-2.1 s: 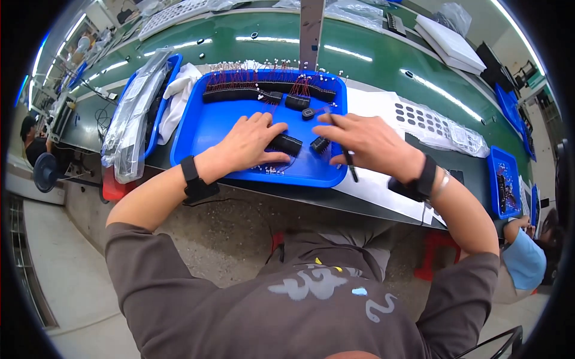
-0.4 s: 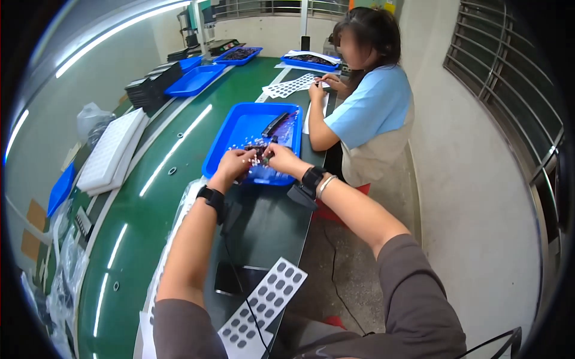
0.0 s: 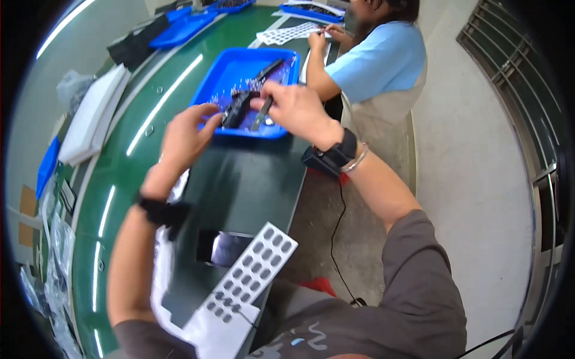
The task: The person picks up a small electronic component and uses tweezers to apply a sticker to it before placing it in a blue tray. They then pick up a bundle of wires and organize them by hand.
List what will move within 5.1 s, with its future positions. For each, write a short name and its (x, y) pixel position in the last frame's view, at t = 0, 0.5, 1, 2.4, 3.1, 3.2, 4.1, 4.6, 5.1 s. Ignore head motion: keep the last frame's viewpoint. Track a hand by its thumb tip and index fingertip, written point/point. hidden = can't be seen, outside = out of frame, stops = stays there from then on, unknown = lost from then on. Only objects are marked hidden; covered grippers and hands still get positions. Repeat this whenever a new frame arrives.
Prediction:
black tweezers: (262, 112) (351, 290) (376, 337) (286, 344) (268, 294) (262, 293) (246, 296) (242, 278) (249, 278)
stack of black wired mini speakers: outside outside outside hidden (210, 343) (201, 341) (204, 328) (209, 321) (210, 319)
left hand: (218, 120)/(214, 116) outside outside/(161, 355) (266, 358)/(256, 345) (193, 353)/(194, 330) (188, 348)/(188, 326) (213, 325)/(202, 312) (217, 321)/(206, 310) (219, 322)/(207, 310)
right hand: (262, 107)/(268, 100) (320, 285)/(320, 284) (342, 336)/(344, 332) (270, 357)/(266, 346) (251, 299)/(251, 297) (244, 304)/(245, 302) (232, 307)/(235, 302) (228, 290)/(235, 287) (236, 288)/(241, 285)

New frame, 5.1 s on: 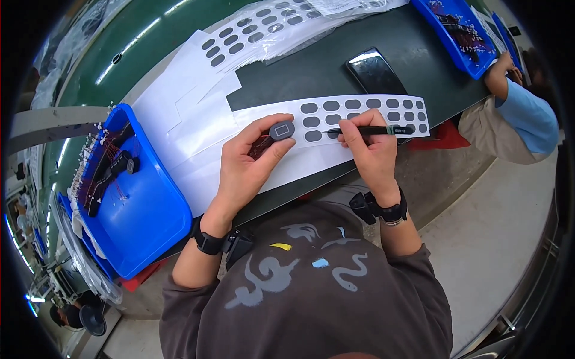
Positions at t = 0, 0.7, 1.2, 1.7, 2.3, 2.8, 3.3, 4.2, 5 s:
black tweezers: (368, 130) (372, 132) (349, 114) (352, 112) (353, 113) (352, 114) (372, 141) (349, 176) (330, 130)
stack of black wired mini speakers: (279, 133) (282, 132) (289, 137) (294, 137) (293, 140) (290, 143) stops
oval mini speaker with white rim: (281, 130) (284, 130) (293, 137) (297, 135) (296, 139) (293, 141) stops
left hand: (289, 144)/(289, 121) (292, 145)/(292, 119) (295, 147)/(296, 118) (299, 152)/(301, 124) (298, 152)/(301, 125) (299, 153)/(301, 123) (301, 156)/(300, 129) (297, 152)/(298, 126) (299, 152)/(300, 126)
right hand: (343, 126)/(349, 129) (348, 128)/(352, 132) (343, 102)/(336, 115) (345, 99)/(340, 115) (341, 101)/(338, 118) (339, 103)/(336, 120) (363, 131)/(352, 131) (325, 153)/(311, 131) (309, 148)/(303, 134)

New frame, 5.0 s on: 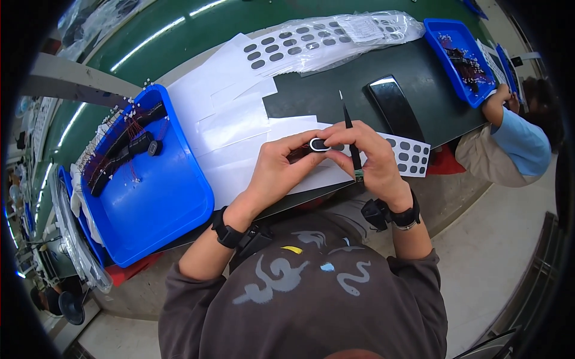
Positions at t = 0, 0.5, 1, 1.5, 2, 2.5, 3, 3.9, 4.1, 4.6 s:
black tweezers: (351, 139) (367, 118) (319, 22) (407, 139) (405, 121) (338, 174) (335, 168) (332, 170) (339, 167) (375, 140)
stack of black wired mini speakers: (311, 147) (312, 138) (310, 140) (298, 139) (298, 139) (264, 134) (276, 148) (266, 140) (268, 137) (284, 126)
white sheet of gray oval stickers: (382, 153) (382, 153) (382, 153) (356, 139) (352, 139) (338, 136) (335, 137) (329, 145) (335, 140) (339, 134)
oval mini speaker with white rim: (319, 144) (330, 106) (240, 15) stops
oval mini speaker with white rim: hidden hidden hidden (302, 137) (302, 136) (289, 142) (276, 148) (260, 143) (263, 139) (279, 124)
left hand: (321, 156)/(323, 135) (320, 148)/(319, 131) (320, 150)/(318, 130) (310, 151)/(309, 129) (307, 146)/(307, 126) (268, 140)/(266, 117) (280, 156)/(279, 134) (269, 147)/(264, 122) (272, 144)/(268, 120) (288, 134)/(288, 110)
right hand: (331, 153)/(329, 139) (345, 107)/(337, 94) (314, 25)/(302, 16) (389, 132)/(411, 125) (383, 128)/(405, 113) (320, 190)/(337, 178) (321, 184)/(331, 174) (321, 183)/(330, 173) (324, 182)/(333, 166) (357, 127)/(342, 127)

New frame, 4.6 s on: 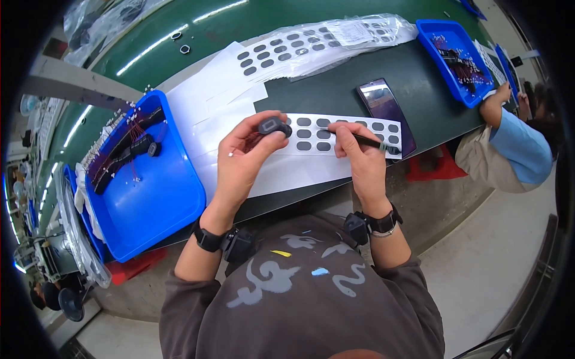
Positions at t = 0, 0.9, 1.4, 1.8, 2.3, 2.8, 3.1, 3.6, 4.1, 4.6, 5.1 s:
black tweezers: (364, 140) (356, 138) (357, 144) (348, 127) (345, 127) (344, 127) (344, 128) (345, 131) (342, 173) (316, 155) (328, 70)
stack of black wired mini speakers: (274, 128) (283, 143) (284, 143) (296, 150) (293, 147) (292, 148) (291, 147) (288, 149) (287, 147) (286, 146) (291, 143)
oval mini speaker with white rim: (269, 126) (288, 148) (290, 148) (307, 154) (303, 150) (301, 151) (299, 150) (295, 153) (297, 150) (299, 145) (304, 73)
left hand: (277, 136)/(278, 113) (291, 153)/(291, 132) (293, 154)/(292, 132) (298, 160)/(300, 136) (298, 159)/(300, 135) (296, 159)/(299, 133) (296, 158)/(298, 134) (295, 160)/(296, 137) (294, 158)/(294, 136) (294, 157)/(295, 132) (296, 153)/(296, 131)
right hand: (345, 128)/(332, 129) (326, 133)/(334, 141) (329, 141)/(336, 146) (338, 117)/(335, 130) (335, 117)/(331, 133) (333, 118)/(329, 133) (330, 120)/(328, 133) (326, 124)/(325, 134) (336, 147)/(323, 132) (309, 151)/(300, 134) (299, 75)/(304, 66)

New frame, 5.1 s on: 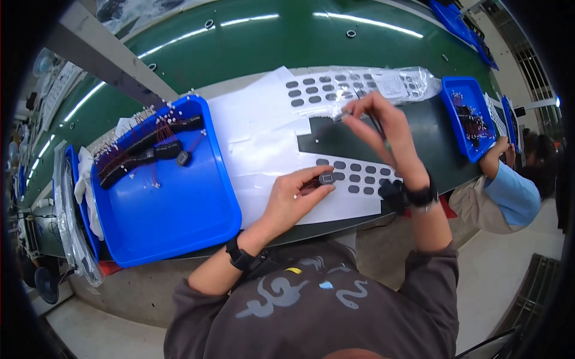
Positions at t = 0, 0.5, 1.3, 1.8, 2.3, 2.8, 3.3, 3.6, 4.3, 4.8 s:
black tweezers: (376, 124) (394, 129) hidden hidden hidden hidden hidden (370, 265) (367, 179) (374, 186)
stack of black wired mini speakers: (324, 180) (317, 173) (321, 172) (320, 162) (312, 164) (320, 166) (328, 165) (314, 169) (309, 179) (311, 181)
oval mini speaker with white rim: (344, 115) (241, 55) stops
left hand: (328, 190)/(329, 169) (326, 186)/(326, 164) (325, 181)/(326, 163) (326, 170)/(326, 152) (317, 168)/(317, 149) (324, 170)/(326, 151) (333, 174)/(335, 155) (322, 179)/(322, 157) (315, 191)/(315, 170) (315, 192)/(316, 170)
right hand: (349, 121)/(356, 115) (388, 110)/(373, 106) (332, 214)/(334, 201) (300, 180)/(305, 171) (297, 182)/(300, 170) (305, 177)/(304, 169) (314, 188)/(318, 177) (369, 251)/(350, 245) (344, 169)/(350, 176) (352, 174)/(355, 181)

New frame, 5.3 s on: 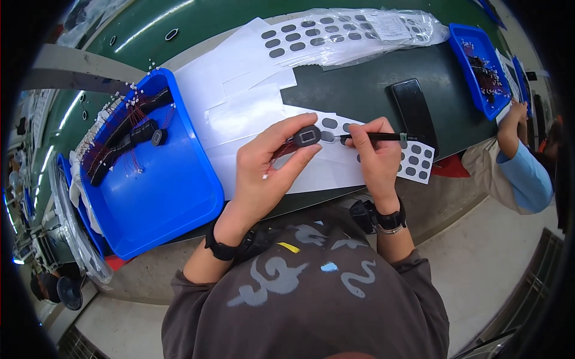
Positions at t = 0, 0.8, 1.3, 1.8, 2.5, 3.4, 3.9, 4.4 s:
black tweezers: (377, 136) (369, 125) (368, 123) (367, 123) (368, 123) (370, 148) (365, 187) (365, 177)
gray oval sticker: (327, 136) (317, 140) stops
left hand: (314, 149)/(311, 118) (317, 153)/(321, 128) (318, 154)/(320, 128) (317, 154)/(319, 128) (317, 155)/(319, 126) (318, 155)/(320, 132) (314, 154)/(318, 127) (316, 151)/(312, 117)
right hand: (354, 129)/(358, 135) (359, 112)/(354, 129) (358, 111)/(354, 126) (354, 112)/(352, 127) (353, 112)/(351, 128) (352, 128)/(353, 129) (340, 164)/(338, 140) (330, 158)/(326, 135)

